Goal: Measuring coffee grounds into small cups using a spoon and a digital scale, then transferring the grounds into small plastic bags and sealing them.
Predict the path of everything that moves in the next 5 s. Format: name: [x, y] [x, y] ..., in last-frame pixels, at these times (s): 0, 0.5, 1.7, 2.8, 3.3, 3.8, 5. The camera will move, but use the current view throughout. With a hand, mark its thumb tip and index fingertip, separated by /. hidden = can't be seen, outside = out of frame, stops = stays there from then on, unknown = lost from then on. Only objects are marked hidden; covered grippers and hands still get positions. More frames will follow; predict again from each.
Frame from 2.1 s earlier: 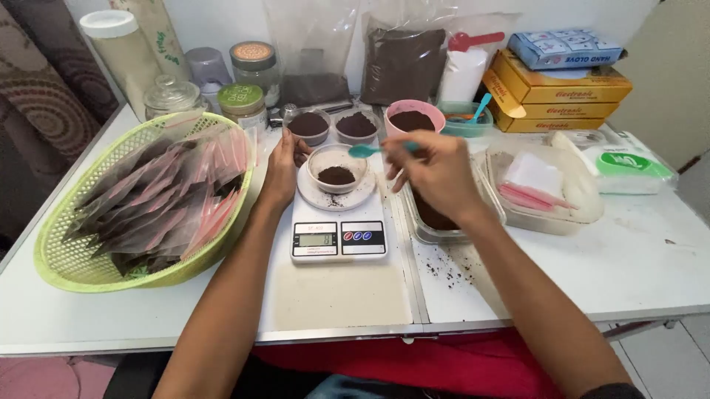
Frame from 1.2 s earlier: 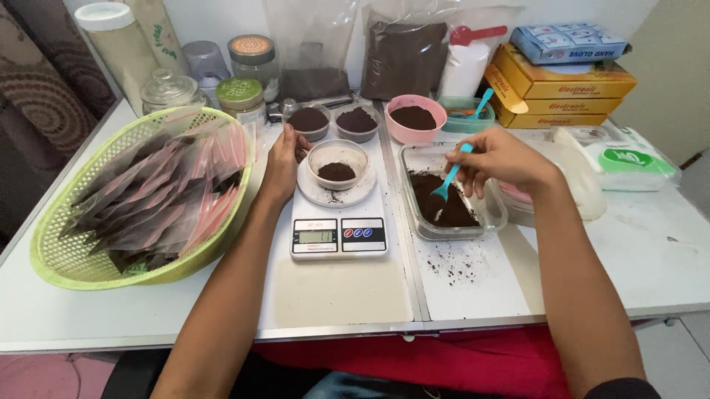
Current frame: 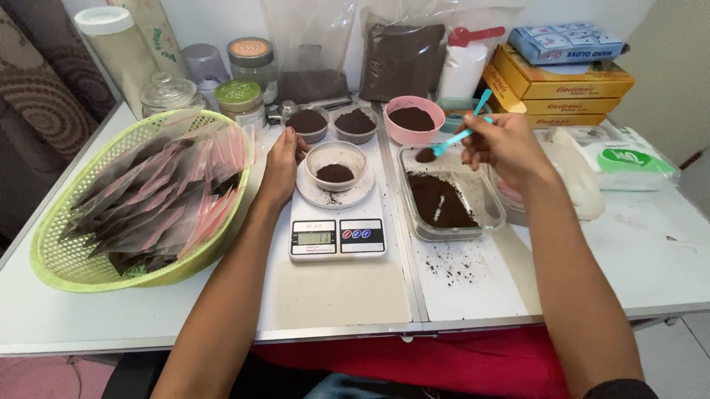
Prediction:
turquoise plastic spoon: [451, 142] [366, 161] [446, 182] [460, 161] [435, 142] [361, 156] [438, 118]
right hand: [462, 118]/[459, 131] [371, 166]/[367, 161] [442, 162]/[448, 176] [463, 139]/[471, 153] [444, 117]/[442, 132] [370, 163]/[365, 157] [457, 91]/[445, 109]

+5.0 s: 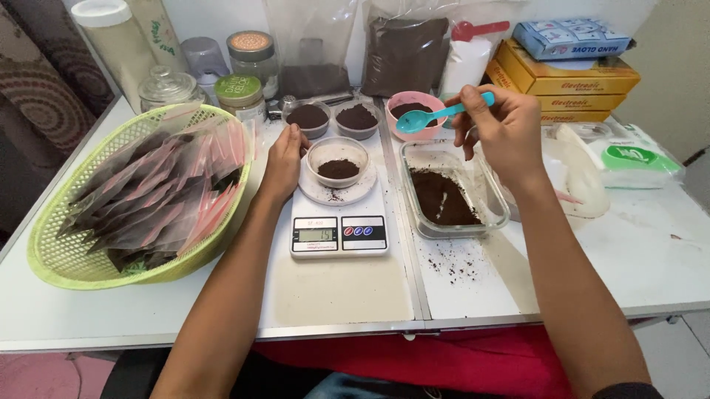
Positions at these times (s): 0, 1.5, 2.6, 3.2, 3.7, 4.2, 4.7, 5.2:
turquoise plastic spoon: [443, 113] [535, 207] stops
small clear zip bag: hidden hidden hidden [518, 175] [524, 169] [525, 127] [429, 158] [394, 152]
left hand: [292, 123]/[307, 146] [292, 123]/[305, 144] [285, 113]/[302, 132] [285, 114]/[303, 134] [285, 115]/[304, 133] [292, 109]/[312, 127] [395, 141]/[396, 126] [397, 175]/[395, 128]
right hand: [462, 86]/[450, 104] [530, 155]/[550, 181] [512, 203]/[501, 192] [504, 201]/[504, 195] [508, 161]/[511, 157] [544, 96]/[543, 99] [450, 120]/[441, 123] [395, 145]/[379, 143]

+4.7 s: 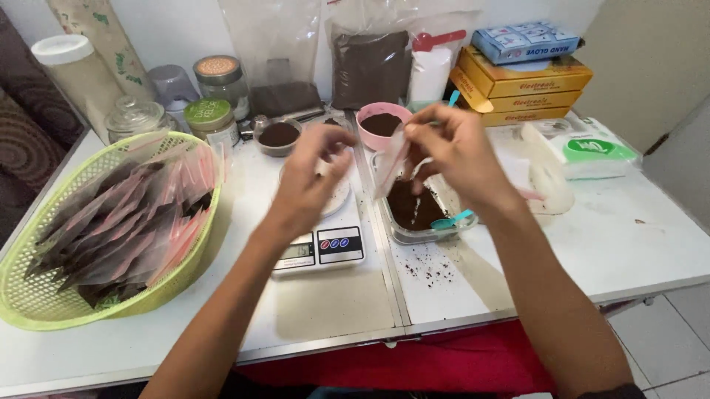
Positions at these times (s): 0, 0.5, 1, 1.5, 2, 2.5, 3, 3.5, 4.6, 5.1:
small clear zip bag: [390, 166] [354, 164] [348, 165] [346, 167] [354, 180] [351, 182] [337, 205] [335, 221] [333, 224] [332, 214]
left hand: [353, 154]/[356, 139] [358, 186]/[351, 142] [352, 181]/[353, 144] [357, 180]/[363, 143] [361, 181]/[357, 181] [329, 178]/[326, 187] [332, 186]/[320, 203] [332, 190]/[322, 208] [360, 271]/[366, 211] [351, 245]/[350, 211]
right hand: [405, 129]/[399, 132] [354, 157]/[340, 156] [351, 170]/[337, 179] [352, 171]/[342, 171] [360, 179]/[357, 181] [372, 173]/[375, 178] [354, 197]/[342, 205] [353, 233]/[359, 241] [350, 262]/[356, 267] [360, 250]/[346, 253]

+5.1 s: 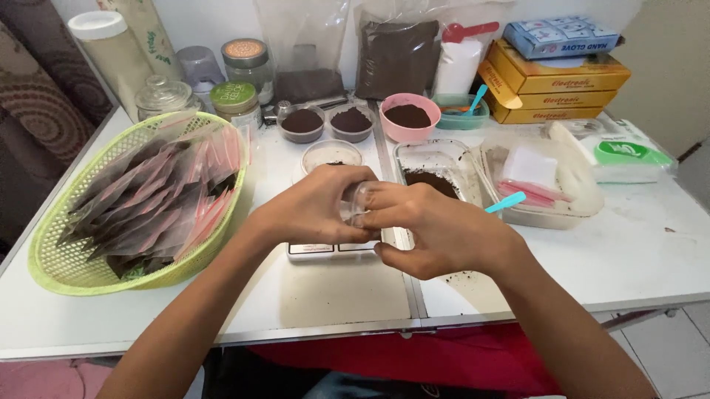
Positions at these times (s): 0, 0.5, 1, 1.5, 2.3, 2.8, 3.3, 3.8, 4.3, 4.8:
turquoise plastic spoon: [494, 207] [494, 207] [494, 207] [472, 201] [458, 172] [394, 131] [338, 158] [348, 152] [350, 152] [366, 131]
small clear zip bag: [355, 204] [351, 191] [347, 179] [321, 153] [308, 143] [313, 132] [308, 138] [301, 138] [302, 138] [313, 151]
left hand: [373, 236]/[373, 202] [379, 209]/[373, 195] [367, 206]/[357, 180] [343, 164]/[336, 147] [324, 154]/[313, 141] [324, 136]/[314, 117] [323, 138]/[314, 122] [312, 144]/[304, 131] [314, 145]/[308, 134] [330, 157]/[320, 140]
right hand: [383, 242]/[368, 244] [426, 169]/[408, 163] [485, 200]/[512, 195] [483, 195]/[488, 195] [464, 152]/[474, 174] [419, 101]/[417, 122] [357, 136]/[358, 155] [368, 129]/[365, 149] [371, 134]/[367, 145] [395, 114]/[383, 122]

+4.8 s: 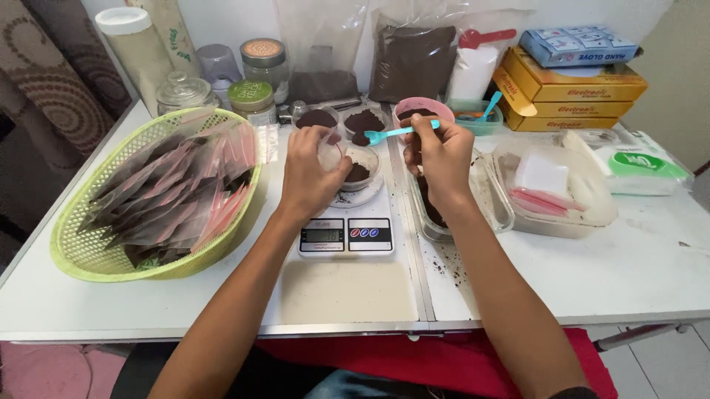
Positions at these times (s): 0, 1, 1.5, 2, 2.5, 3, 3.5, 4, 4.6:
turquoise plastic spoon: [396, 132] [376, 155] [367, 165] [392, 142] [383, 140] [352, 154] [379, 156] [380, 157] [393, 136]
left hand: [347, 157]/[337, 140] [339, 157]/[328, 144] [339, 154]/[328, 142] [337, 155]/[328, 140] [347, 161]/[334, 143] [349, 163]/[337, 147] [336, 157]/[324, 145] [337, 157]/[327, 144] [345, 164]/[337, 147]
right hand: [414, 117]/[401, 125] [384, 145]/[380, 146] [375, 156]/[370, 160] [408, 129]/[402, 136] [401, 126]/[390, 133] [355, 153]/[352, 144] [388, 142]/[382, 152] [389, 142]/[382, 150] [408, 123]/[395, 131]

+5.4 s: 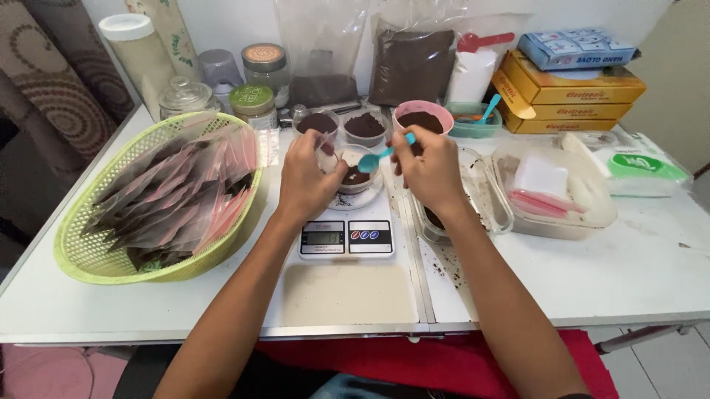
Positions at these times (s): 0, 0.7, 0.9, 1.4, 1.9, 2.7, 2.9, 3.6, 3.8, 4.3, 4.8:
turquoise plastic spoon: [386, 153] [383, 154] [395, 143] [363, 153] [393, 141] [377, 160] [388, 149] [378, 145] [352, 162] [386, 144] [381, 164]
left hand: [342, 162]/[330, 149] [341, 161]/[328, 148] [342, 162]/[330, 149] [354, 172]/[337, 152] [343, 163]/[330, 151] [342, 164]/[330, 151] [343, 163]/[331, 150] [352, 171]/[334, 153] [354, 172]/[336, 156] [346, 169]/[331, 156] [342, 166]/[329, 155]
right hand: [394, 131]/[390, 150] [393, 140]/[387, 150] [411, 129]/[400, 140] [371, 141]/[361, 145] [404, 122]/[395, 137] [389, 146]/[382, 153] [403, 137]/[395, 143] [395, 130]/[384, 137] [356, 161]/[351, 153] [394, 130]/[390, 141] [388, 143]/[387, 167]

